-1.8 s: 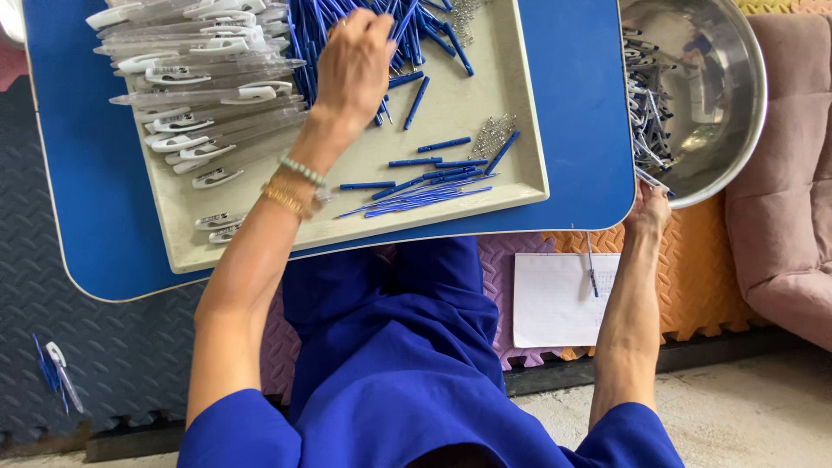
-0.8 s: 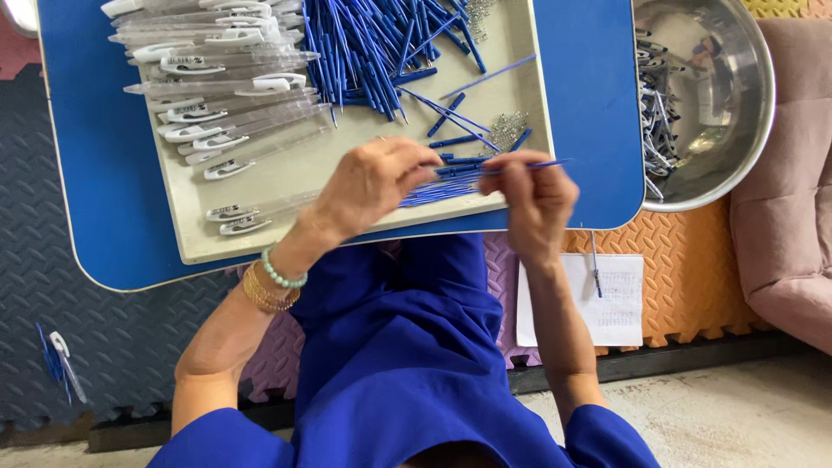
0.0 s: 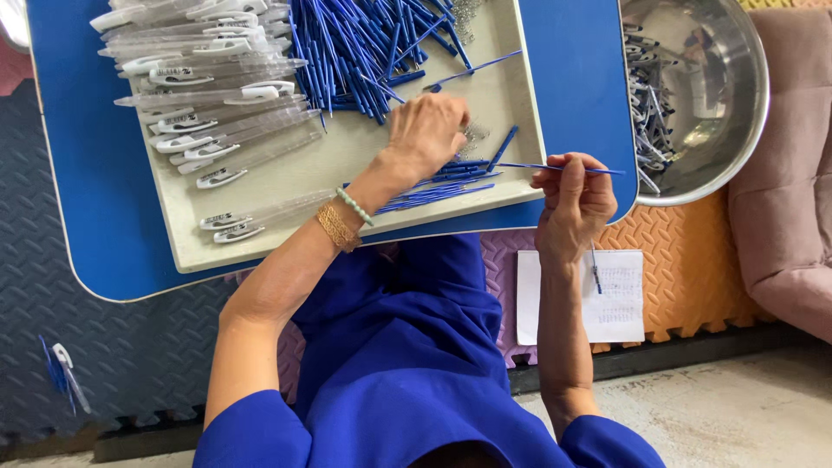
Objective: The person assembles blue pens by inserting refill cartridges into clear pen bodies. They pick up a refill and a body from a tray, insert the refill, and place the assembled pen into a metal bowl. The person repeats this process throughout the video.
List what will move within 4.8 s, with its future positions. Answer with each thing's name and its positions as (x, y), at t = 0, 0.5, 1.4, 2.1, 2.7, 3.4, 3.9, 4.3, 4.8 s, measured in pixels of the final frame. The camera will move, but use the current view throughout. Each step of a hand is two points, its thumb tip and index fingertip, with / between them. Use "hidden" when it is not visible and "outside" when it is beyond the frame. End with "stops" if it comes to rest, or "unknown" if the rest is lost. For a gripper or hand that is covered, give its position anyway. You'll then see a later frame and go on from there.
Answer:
thin blue refill cartridge: (560, 168) (556, 164) (522, 158) (547, 145) (525, 148) (506, 135) (501, 156) (458, 190) (453, 191)
clear pen body with white clip: (257, 160) (257, 160) (257, 160) (257, 160) (257, 160) (257, 160) (253, 168) (261, 122) (310, 145)
small metal spring: hidden hidden hidden (471, 122) (481, 142) (470, 129) (450, 152) (397, 180) (394, 180)
left hand: (459, 139)/(457, 134) (467, 128)/(462, 115) (433, 112)/(426, 107) (471, 124)/(465, 116) (484, 141)/(484, 136) (384, 154)/(391, 142) (279, 164)/(279, 159) (249, 108)/(225, 84) (282, 132)/(274, 116)
right hand: (578, 166)/(571, 160) (572, 159)/(561, 156) (538, 154)/(523, 151) (566, 145)/(553, 138) (534, 146)/(518, 139) (509, 131)/(497, 124) (508, 153)/(494, 144) (468, 191)/(445, 179) (456, 187)/(439, 178)

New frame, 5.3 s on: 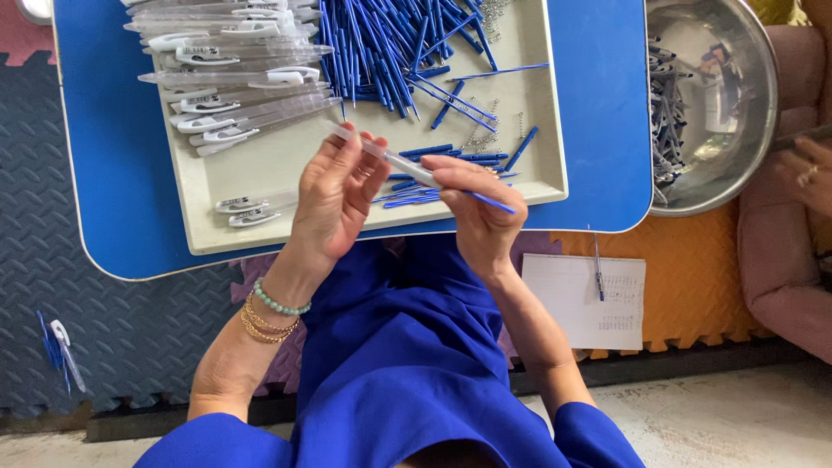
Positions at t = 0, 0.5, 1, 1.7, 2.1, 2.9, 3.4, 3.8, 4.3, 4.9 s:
thin blue refill cartridge: (455, 189) (448, 164) hidden hidden hidden hidden hidden hidden hidden hidden
clear pen body with white clip: (383, 155) (390, 171) (390, 151) (381, 154) (381, 156) (381, 175) (377, 183) (379, 187) stops
short blue pen plunger: (426, 151) (426, 151) (426, 151) (416, 161) (440, 165) (460, 153) (449, 161) (446, 165) (445, 175) (444, 166)
left hand: (350, 139)/(353, 129) (420, 172)/(422, 153) (406, 162)/(403, 136) (409, 161)/(399, 145) (408, 161)/(405, 154) (408, 177)/(419, 149) (405, 186)/(421, 152) (408, 191)/(427, 155) (413, 199)/(435, 167) (413, 197)/(428, 166)
right hand: (440, 187)/(434, 176) (431, 164)/(432, 152) (443, 127)/(438, 121) (429, 170)/(422, 156) (453, 169)/(449, 156) (497, 144)/(489, 145) (479, 147)/(477, 150) (467, 151)/(467, 155) (457, 164)/(458, 163) (456, 171)/(459, 150)

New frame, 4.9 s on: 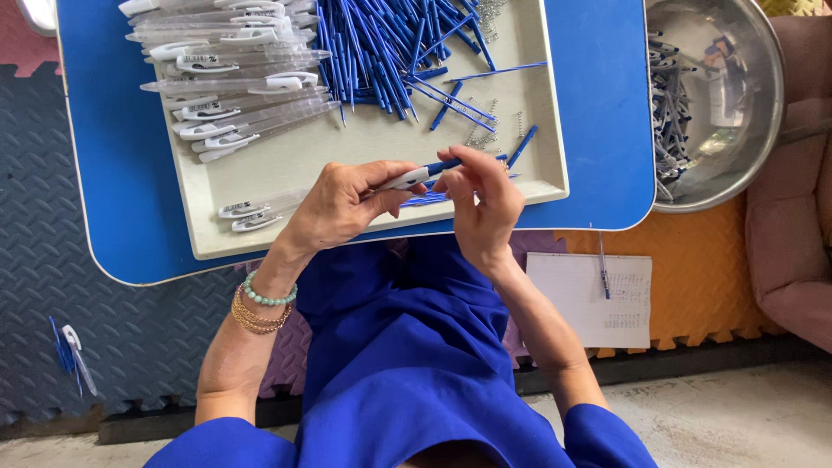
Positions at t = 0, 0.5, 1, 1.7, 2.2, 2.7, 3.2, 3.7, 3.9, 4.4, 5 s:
clear pen body with white clip: (381, 189) (388, 190) (389, 188) (382, 179) (371, 187) (376, 189) (379, 188) (382, 200) (377, 202) (375, 208) (388, 206)
short blue pen plunger: (441, 166) (436, 179) (436, 177) (424, 173) (415, 171) (423, 174) (430, 177) (438, 179) (435, 179) (432, 198) (440, 189)
left hand: (411, 197)/(425, 166) (413, 200)/(427, 174) (413, 196)/(426, 171) (406, 185)/(411, 163) (400, 190)/(411, 160) (404, 190)/(417, 166) (408, 189)/(416, 158) (413, 203)/(430, 170) (407, 205)/(423, 173) (411, 213)/(421, 187) (419, 207)/(433, 180)
right hand: (452, 171)/(455, 149) (444, 171)/(435, 168) (442, 167)/(440, 173) (430, 154)/(430, 151) (428, 162)/(420, 158) (431, 156)/(433, 172) (429, 174)/(421, 159) (446, 163)/(449, 175) (454, 160)/(454, 169) (449, 182)/(446, 187) (456, 171)/(460, 193)

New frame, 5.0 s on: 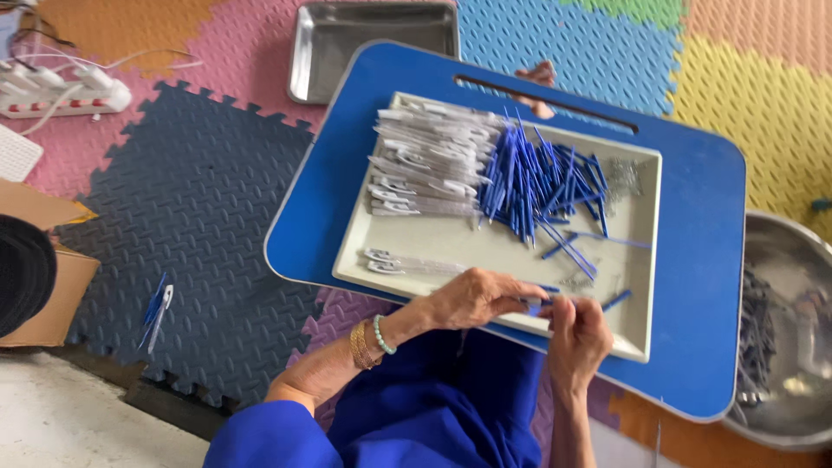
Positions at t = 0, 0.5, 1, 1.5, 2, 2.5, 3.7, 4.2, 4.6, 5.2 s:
clear pen body with white clip: (501, 299) (506, 290) (506, 287) (509, 290) (516, 292) (537, 295) (530, 299) (525, 290) (521, 290) (514, 291)
short blue pen plunger: (550, 303) (559, 300) (575, 299) (564, 302) (566, 302) (579, 297) hidden (566, 295) (566, 292) (559, 295)
right hand: (564, 295)/(559, 315) (572, 298)/(558, 290) (611, 301)/(594, 298) (580, 300)/(570, 294) (576, 304)/(575, 292) (589, 296)/(580, 287) (576, 297)/(573, 299) (571, 287)/(568, 291) (571, 287)/(563, 280) (560, 290)/(558, 281)

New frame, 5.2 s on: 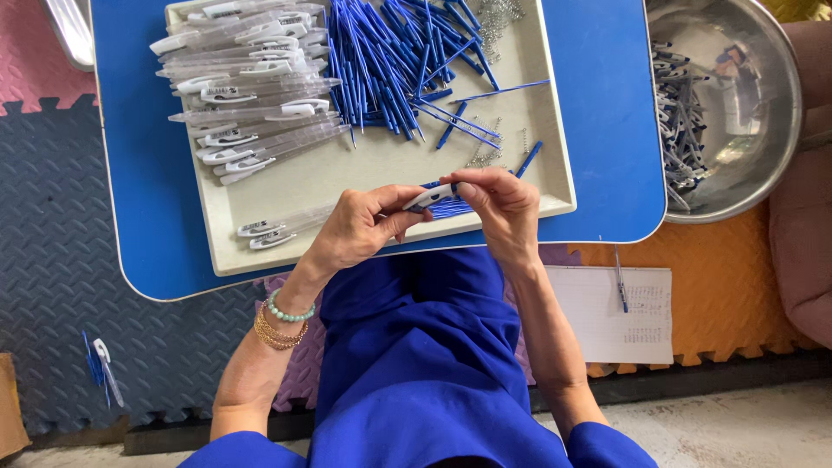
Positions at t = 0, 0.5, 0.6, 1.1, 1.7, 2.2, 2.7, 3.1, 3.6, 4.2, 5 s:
clear pen body with white clip: (408, 205) (413, 206) (413, 207) (413, 207) (405, 212) (401, 218) (398, 226) (393, 228) (397, 223) (402, 224) (406, 221)
short blue pen plunger: (455, 189) hidden hidden hidden (489, 179) (476, 183) (465, 203) (463, 194) (462, 205) (460, 212) (472, 205)
left hand: (423, 217)/(432, 193) (430, 216)/(435, 195) (429, 219)/(435, 196) (429, 218)/(434, 197) (420, 218)/(432, 193) (422, 223)/(439, 190) (423, 233)/(443, 205) (423, 233)/(441, 208) (428, 228)/(439, 199) (433, 230)/(438, 208) (431, 231)/(436, 210)
right hand: (453, 184)/(449, 173) (456, 180)/(459, 182) (453, 181)/(451, 177) (456, 182)/(460, 183) (529, 154)/(515, 162) (510, 167)/(500, 161) (500, 184)/(502, 179) (487, 187)/(487, 161) (478, 195)/(478, 185) (462, 206)/(467, 198) (468, 201)/(473, 192)

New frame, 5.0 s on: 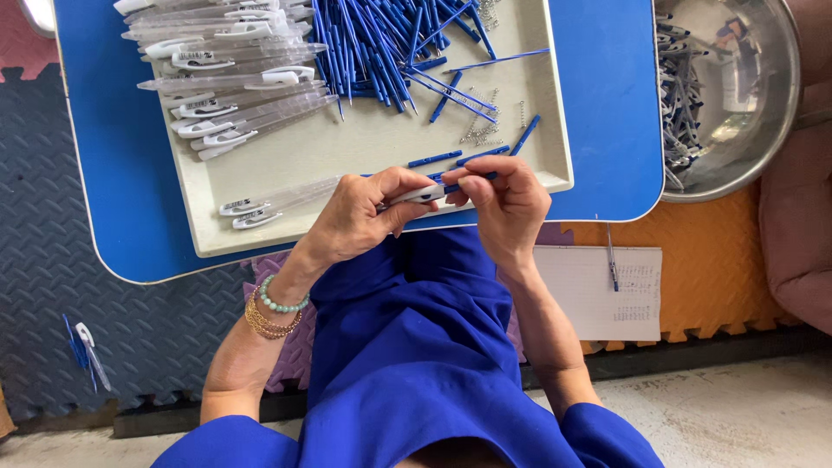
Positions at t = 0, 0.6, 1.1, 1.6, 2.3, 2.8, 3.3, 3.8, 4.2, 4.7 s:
clear pen body with white clip: (399, 200) (405, 195) (432, 189) (450, 188) (688, 161) (667, 152) hidden hidden hidden hidden
short blue pen plunger: (468, 182) (465, 178) (476, 172) (490, 173) (725, 191) hidden hidden hidden hidden hidden
thin blue refill cartridge: (454, 90) (454, 90) (454, 90) (454, 90) (454, 90) (454, 90) (433, 85) (506, 90) (537, 126) (526, 117)
left hand: (425, 210)/(430, 188) (430, 204)/(435, 180) (448, 206)/(464, 174) (457, 189)/(466, 181) (263, 222)/(259, 192) (293, 199)/(285, 167) (434, 146)/(439, 135) (456, 112)/(462, 97) (470, 118)/(464, 118) (475, 103)/(474, 91)
right hand: (465, 178)/(469, 168) (473, 191)/(475, 156) (477, 184)/(471, 150) (483, 186)/(471, 152) (731, 176)/(720, 175) (701, 173)/(761, 168) (457, 104)/(468, 94) (515, 96)/(522, 94) (561, 134)/(562, 132) (550, 128)/(549, 124)

